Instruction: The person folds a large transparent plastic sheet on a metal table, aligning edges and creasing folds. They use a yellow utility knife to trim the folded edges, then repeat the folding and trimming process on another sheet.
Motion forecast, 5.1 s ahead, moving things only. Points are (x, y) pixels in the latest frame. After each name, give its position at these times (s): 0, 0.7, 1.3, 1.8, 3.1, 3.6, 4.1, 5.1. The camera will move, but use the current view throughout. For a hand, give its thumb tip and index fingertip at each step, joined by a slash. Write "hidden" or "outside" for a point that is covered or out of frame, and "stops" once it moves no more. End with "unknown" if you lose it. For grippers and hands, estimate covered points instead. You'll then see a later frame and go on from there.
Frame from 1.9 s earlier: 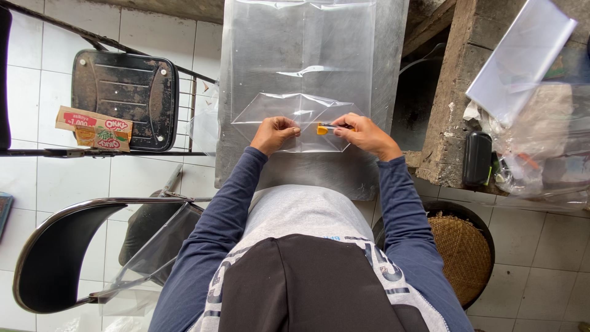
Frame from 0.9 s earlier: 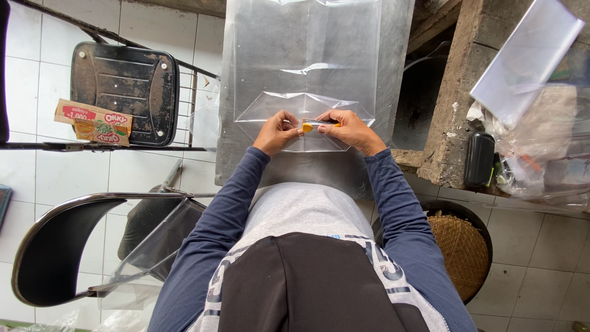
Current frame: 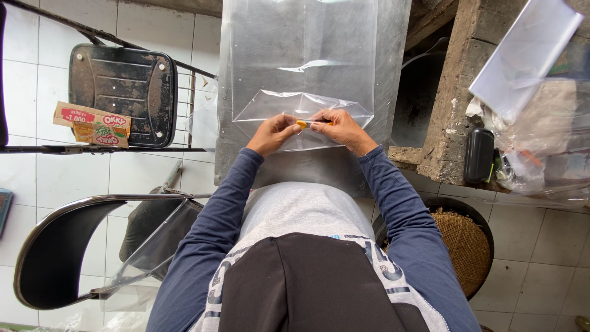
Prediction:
yellow and metal stapler: (313, 124) (309, 124) (320, 125) (317, 126) (310, 119) (314, 133) (313, 132) (381, 76)
left hand: (297, 128)/(299, 125) (292, 126)/(294, 121) (299, 129)/(301, 124) (304, 130)/(305, 126) (298, 123)/(302, 123) (296, 134)/(295, 128) (300, 136)/(295, 130) (299, 131)/(293, 108)
right hand: (311, 129)/(309, 126) (303, 127)/(304, 127) (321, 128)/(317, 124) (318, 129)/(317, 125) (313, 122)/(309, 120) (313, 136)/(310, 131) (310, 135)/(311, 131) (333, 117)/(326, 124)

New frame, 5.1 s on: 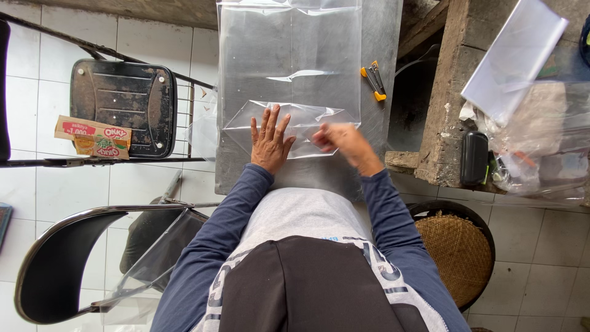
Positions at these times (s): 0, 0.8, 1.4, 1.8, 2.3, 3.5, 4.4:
clear plastic bag with folded bottom: (290, 77) (275, 74) (276, 72) (272, 73) (217, 109) (180, 254) (160, 268)
large clear plastic bag: (540, 140) (540, 140) (540, 140) (540, 140) (540, 140) (540, 140) (566, 110)
left hand: (295, 139)/(288, 117) (280, 118)/(261, 95) (276, 117)/(259, 95) (220, 115)/(194, 117) (155, 164)/(144, 156) (232, 211)/(227, 211) (137, 193)/(135, 192)
right hand: (328, 124)/(321, 132) (310, 116)/(318, 92) (291, 108)/(298, 78) (308, 96)/(316, 73) (297, 139)/(297, 127) (463, 120)/(489, 110) (560, 82)/(555, 84)

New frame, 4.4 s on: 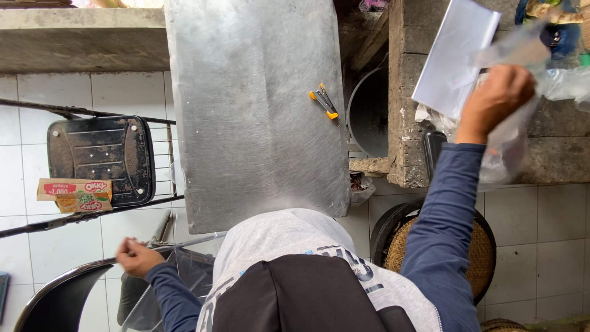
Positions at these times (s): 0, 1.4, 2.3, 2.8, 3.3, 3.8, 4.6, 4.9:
large clear plastic bag: (512, 92) (254, 99) (268, 126) (289, 108) (247, 116) (278, 127) (287, 106) (260, 104)
left hand: (125, 238)/(124, 237) (203, 157)/(206, 157) (216, 156)/(220, 158) (275, 163)/(269, 144) (326, 207)/(326, 189) (335, 234)/(351, 224) (292, 196)/(283, 184) (209, 102)/(187, 79)
right hand: (501, 68)/(497, 70) (292, 140)/(281, 137) (288, 118)/(290, 117) (279, 153)/(264, 139) (209, 146)/(204, 148) (238, 94)/(231, 92) outside (215, 29)/outside

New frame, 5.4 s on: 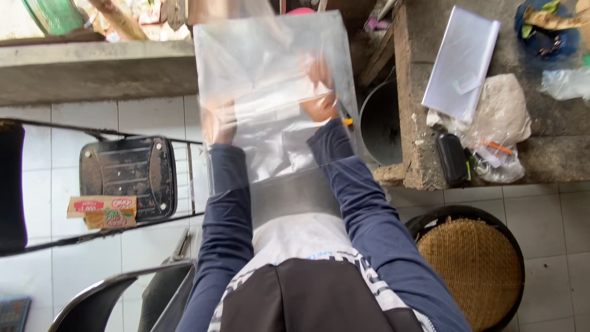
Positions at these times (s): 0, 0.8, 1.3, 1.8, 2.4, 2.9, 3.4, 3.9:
large clear plastic bag: (275, 101) (287, 126) (251, 127) (277, 117) (278, 129) (278, 126) (281, 136) (279, 135)
left hand: (234, 93)/(204, 76) (287, 180)/(265, 156) (237, 122)/(214, 105) (277, 181)/(268, 158) (274, 149)/(267, 127) (261, 126)/(241, 106) (222, 102)/(202, 92) (215, 97)/(210, 99)
right hand: (289, 79)/(299, 45) (312, 139)/(338, 120) (291, 95)/(278, 83) (297, 170)/(296, 146) (281, 145)/(294, 126) (283, 131)/(287, 102) (319, 76)/(336, 49) (324, 72)/(327, 71)

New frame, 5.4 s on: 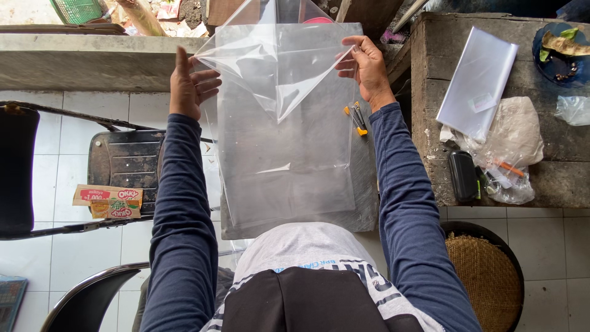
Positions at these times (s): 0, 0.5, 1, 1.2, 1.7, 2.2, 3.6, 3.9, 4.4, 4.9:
large clear plastic bag: (284, 120) (226, 101) (248, 116) (254, 121) (280, 113) (279, 113) (274, 114) (276, 115) (279, 117) (282, 116)
left hand: (187, 53)/(201, 58) (93, 56)/(93, 54) (283, 160)/(285, 161) (313, 169)/(320, 171) (248, 147)/(237, 139) (244, 153)/(243, 152) (236, 114)/(225, 119) (234, 150)/(220, 155) (227, 147)/(225, 150) (235, 145)/(232, 144)
right hand: (356, 47)/(344, 43) (380, 33)/(380, 21) (299, 143)/(297, 138) (302, 127)/(303, 123) (314, 109)/(321, 92) (303, 121)/(308, 122) (345, 129)/(343, 133) (342, 127)/(340, 137) (335, 137)/(344, 142) (348, 123)/(355, 117)

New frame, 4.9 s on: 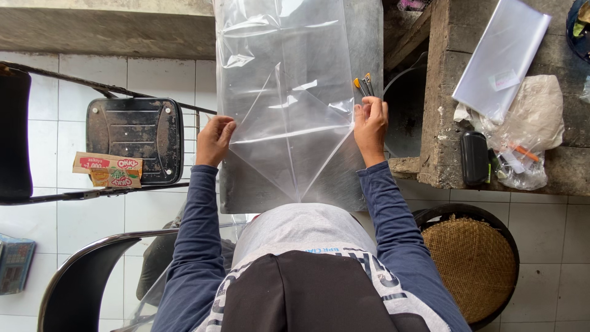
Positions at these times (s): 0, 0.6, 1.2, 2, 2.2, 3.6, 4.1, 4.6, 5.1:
left hand: (235, 124)/(232, 122) (245, 141)/(230, 141) (245, 140)/(230, 133) (298, 121)/(292, 95) (291, 96)/(283, 72) (285, 68)/(282, 72) (291, 72)/(286, 74) stops
right hand: (357, 105)/(365, 98) (331, 124)/(338, 124) (277, 181)/(267, 162) (281, 195)/(276, 166) (280, 196)/(274, 167) (330, 113)/(333, 117) (338, 130)/(345, 129) (338, 133)/(346, 131) (343, 129)/(343, 132)

